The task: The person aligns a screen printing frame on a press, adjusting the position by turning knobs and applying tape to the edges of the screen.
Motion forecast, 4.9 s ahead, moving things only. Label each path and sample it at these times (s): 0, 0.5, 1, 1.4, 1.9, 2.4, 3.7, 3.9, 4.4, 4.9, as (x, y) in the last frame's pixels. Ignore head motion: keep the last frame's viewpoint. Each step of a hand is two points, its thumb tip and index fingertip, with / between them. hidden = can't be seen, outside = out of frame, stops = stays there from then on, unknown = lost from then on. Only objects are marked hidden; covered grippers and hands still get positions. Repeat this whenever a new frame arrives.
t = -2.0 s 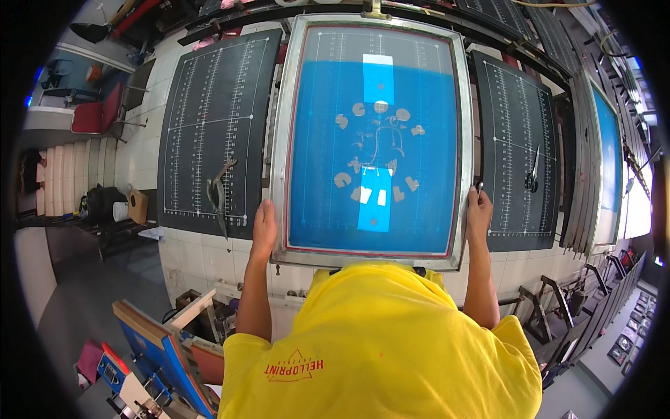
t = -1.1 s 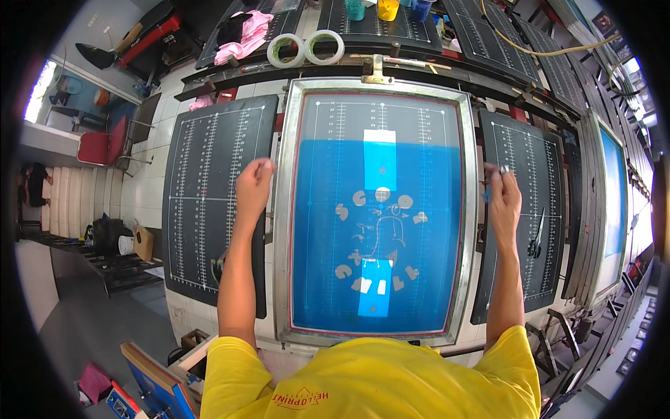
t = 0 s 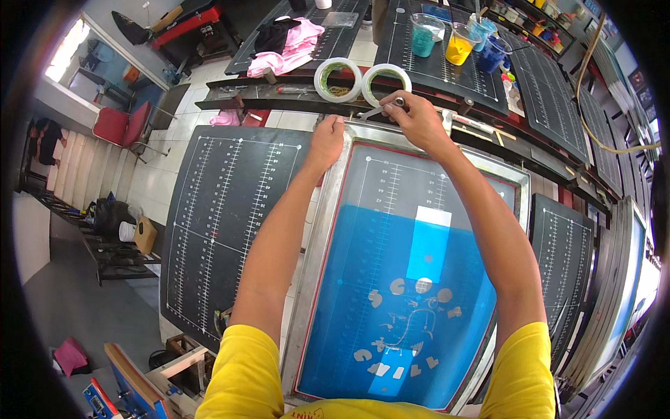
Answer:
silver wrench: (382, 109) (349, 106) (392, 122) (419, 139) (398, 117) (363, 104) (362, 103) (344, 93) (360, 103) (363, 104)
right hand: (388, 107)/(384, 104) (347, 102)/(350, 98) (409, 125)/(407, 120) (438, 146)/(436, 140) (414, 119)/(414, 115) (372, 103)/(368, 99) (372, 100)/(369, 96) (354, 99)/(352, 95) (369, 101)/(368, 95) (372, 102)/(371, 97)

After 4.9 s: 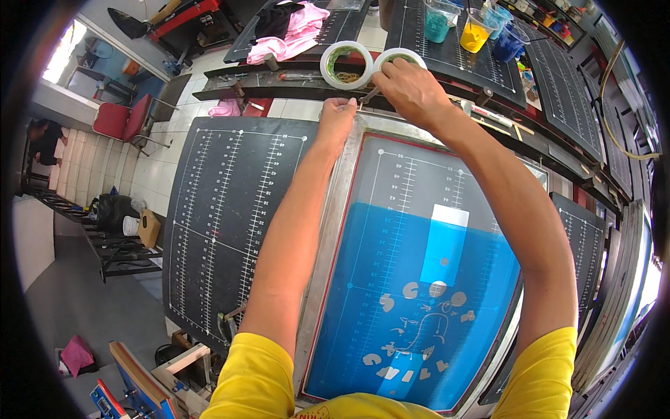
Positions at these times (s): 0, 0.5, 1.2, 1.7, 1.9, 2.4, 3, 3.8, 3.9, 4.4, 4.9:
aluminum printing screen with blue stencil: (426, 267) (426, 267) (426, 267) (425, 267) (425, 265) (425, 268) (420, 269) (420, 292) (421, 295) (420, 291) (420, 282)
silver wrench: (376, 90) (379, 93) (390, 91) (387, 107) (387, 108) (385, 106) (463, 163) (551, 260) (545, 288) (535, 286) (496, 179)
left hand: (356, 99)/(349, 103) (355, 99)/(348, 103) (356, 100)/(349, 103) (355, 100)/(345, 102) (352, 97)/(342, 98) (353, 95)/(345, 97) (346, 94)/(341, 97) (324, 195)/(324, 177) (319, 219)/(318, 201) (313, 226)/(315, 216) (333, 145)/(336, 131)
right hand: (386, 89)/(385, 82) (392, 91)/(390, 86) (404, 91)/(405, 85) (407, 107)/(409, 104) (405, 107)/(407, 105) (400, 104)/(400, 101) (403, 89)/(409, 83) (574, 269)/(560, 261) (570, 292)/(558, 285) (557, 291)/(545, 287) (515, 183)/(506, 180)

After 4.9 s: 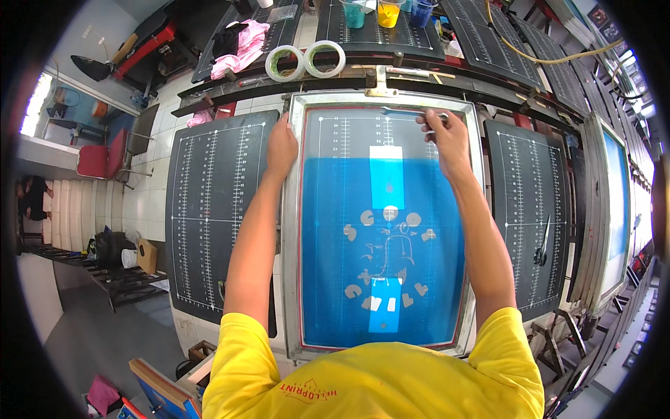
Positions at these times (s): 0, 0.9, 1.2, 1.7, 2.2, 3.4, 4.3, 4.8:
aluminum printing screen with blue stencil: (385, 222) (382, 210) (384, 208) (384, 207) (384, 205) (384, 205) (381, 205) (385, 214)
silver wrench: (412, 113) (321, 86) (319, 87) (320, 86) (315, 85) (303, 82) (300, 90) (342, 85)
left hand: (288, 124)/(288, 114) (293, 93)/(298, 95) (293, 93)/(299, 94) (303, 94)/(306, 92) (308, 95)/(308, 91) (316, 98)/(309, 91) (315, 96)/(313, 92) (311, 97)/(306, 93)
right hand: (428, 112)/(423, 113) (335, 80)/(335, 83) (330, 83)/(332, 85) (328, 84)/(330, 85) (322, 81)/(326, 82) (315, 53)/(316, 72) (302, 57)/(306, 75) (364, 54)/(356, 73)

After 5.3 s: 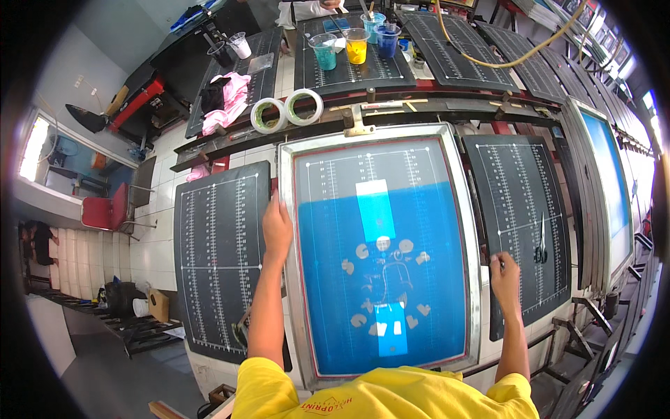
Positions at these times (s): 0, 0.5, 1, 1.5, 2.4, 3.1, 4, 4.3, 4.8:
aluminum printing screen with blue stencil: (380, 256) (384, 264) (385, 266) (386, 266) (387, 273) stops
silver wrench: (500, 263) (509, 284) (497, 243) (515, 269) (524, 275) stops
left hand: (282, 203)/(278, 193) (294, 325)/(293, 316) (291, 320)/(295, 317) (290, 320)/(288, 311) (293, 335)/(293, 336) (291, 334)/(296, 330) (290, 330)/(292, 324) (290, 331)/(295, 326) (290, 332)/(295, 329)
right hand: (497, 256)/(496, 258) (524, 269)/(516, 272) (505, 263)/(496, 256) (523, 280)/(524, 275) (482, 306)/(477, 305) (483, 298)/(477, 306) stops

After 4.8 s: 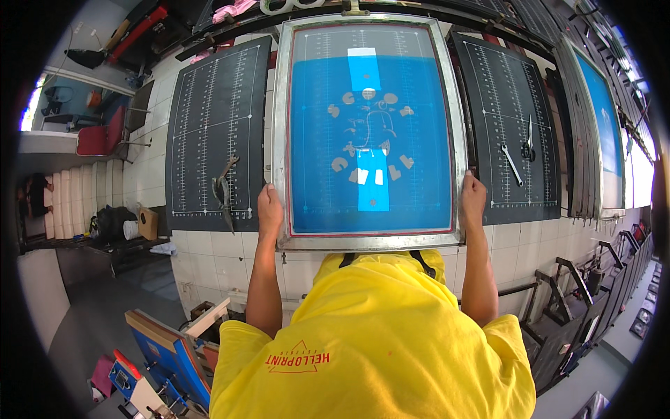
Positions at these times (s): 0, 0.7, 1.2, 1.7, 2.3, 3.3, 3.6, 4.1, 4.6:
left hand: (269, 185)/(275, 188) (270, 184)/(272, 182) (269, 183)/(273, 186) (268, 184)/(274, 192) (271, 185)/(273, 190) (268, 193)/(271, 199) (269, 201)/(270, 206) (276, 200)/(279, 205) (271, 203)/(272, 201)
right hand: (470, 173)/(466, 188) (471, 171)/(468, 173) (469, 174)/(467, 167) (471, 173)/(468, 167) (468, 171)/(466, 165) (468, 173)/(466, 168) (469, 182)/(468, 176) stops

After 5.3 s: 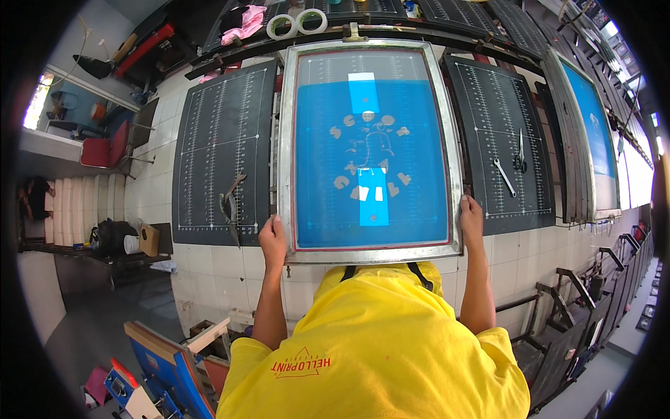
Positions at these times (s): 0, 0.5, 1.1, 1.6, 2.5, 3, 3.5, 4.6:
right hand: (466, 196)/(462, 196) (464, 199)/(460, 208) (471, 200)/(467, 208) (465, 199)/(463, 209) (464, 197)/(460, 208) (465, 206)/(461, 215) (465, 205)/(463, 221) (465, 205)/(464, 223)

